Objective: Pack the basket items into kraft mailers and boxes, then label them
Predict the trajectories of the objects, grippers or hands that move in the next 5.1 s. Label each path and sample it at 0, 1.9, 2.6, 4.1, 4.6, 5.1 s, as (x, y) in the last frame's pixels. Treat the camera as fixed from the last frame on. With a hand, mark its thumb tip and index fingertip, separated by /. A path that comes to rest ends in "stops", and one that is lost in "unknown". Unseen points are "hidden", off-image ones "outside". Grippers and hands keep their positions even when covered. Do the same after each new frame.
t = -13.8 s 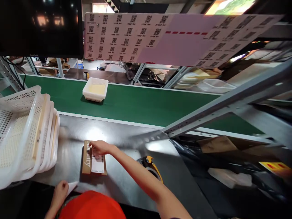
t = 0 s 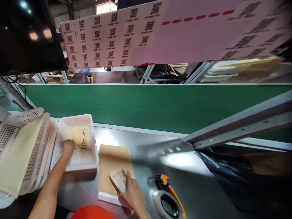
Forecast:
small Sheaury kraft envelope: (78, 137) (118, 178) (129, 191) (119, 162) (119, 161) (117, 160)
white product packets: (119, 181) outside outside (145, 217) (138, 211) (137, 210)
left hand: (72, 142)/(72, 142) (118, 199)/(118, 182) (121, 184)/(124, 183) (124, 180)/(123, 182) (121, 181)/(123, 183) (122, 181)/(120, 182)
right hand: (122, 189)/(126, 171) outside outside outside/(152, 207) outside/(142, 198) outside/(141, 198)

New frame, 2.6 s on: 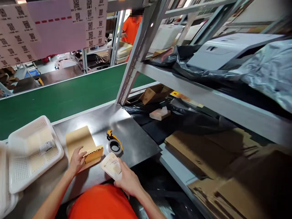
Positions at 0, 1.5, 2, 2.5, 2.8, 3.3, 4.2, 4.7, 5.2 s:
small Sheaury kraft envelope: (90, 156) (83, 142) (82, 142) (82, 142) (82, 142) (82, 142) (82, 145) stops
white product packets: (112, 167) (104, 164) (99, 164) (99, 164) (99, 166) (95, 168) (95, 170) (95, 162) (96, 160)
left hand: (85, 155)/(87, 154) (90, 152)/(91, 154) (88, 154)/(91, 155) (89, 154)/(89, 156) (88, 154)/(89, 155) (87, 158)/(89, 156) (78, 152)/(81, 150) (85, 158)/(88, 157) (90, 162)/(93, 159)
right hand: (118, 184)/(116, 157) (112, 177)/(107, 155) (108, 175)/(101, 154) (108, 177)/(100, 155) (107, 178)/(100, 156) (103, 174)/(93, 160) (103, 175)/(91, 160) (100, 173)/(97, 158) (96, 163)/(96, 156)

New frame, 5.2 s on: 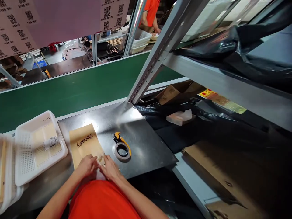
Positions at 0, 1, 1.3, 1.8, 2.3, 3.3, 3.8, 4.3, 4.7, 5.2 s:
plain kraft bubble mailer: (84, 144) (84, 144) (84, 144) (84, 144) (84, 144) (84, 148) (88, 152) (87, 161) (85, 162) (83, 161)
small Sheaury kraft envelope: (87, 145) (91, 168) (88, 171) (72, 182) (72, 199) (107, 186) (103, 173) hidden hidden hidden
left hand: (94, 163)/(97, 160) (86, 180)/(88, 180) (78, 177)/(80, 172) (78, 184)/(86, 186) (79, 199)/(86, 201) (83, 163)/(84, 164) (90, 165)/(92, 167) (83, 175)/(81, 173) (73, 175)/(78, 174) (74, 175)/(77, 174)
right hand: (100, 165)/(100, 157) (103, 184)/(100, 178) (101, 169)/(98, 167) (79, 187)/(76, 181) (80, 200)/(79, 199) (117, 181)/(115, 180) (104, 168)/(103, 166) (84, 175)/(86, 176) (80, 188)/(81, 189) (85, 196)/(86, 197)

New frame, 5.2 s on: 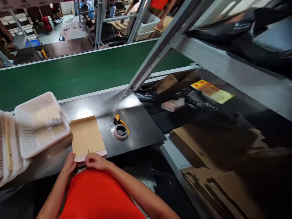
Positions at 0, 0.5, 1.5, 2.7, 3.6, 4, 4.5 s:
white printed shipping label: (52, 123) (52, 123) (52, 123) (52, 130) (97, 161) stops
left hand: (78, 151)/(80, 151) (87, 165)/(91, 158) (81, 157)/(82, 154) (65, 161)/(68, 156) (94, 144)/(94, 145) (92, 147)/(93, 149) (95, 150)/(96, 153)
right hand: (90, 166)/(90, 167) (140, 180)/(141, 182) (104, 149)/(103, 148) (49, 128)/(52, 126) (96, 147)/(95, 148) (94, 149)/(91, 150) (96, 152)/(92, 154)

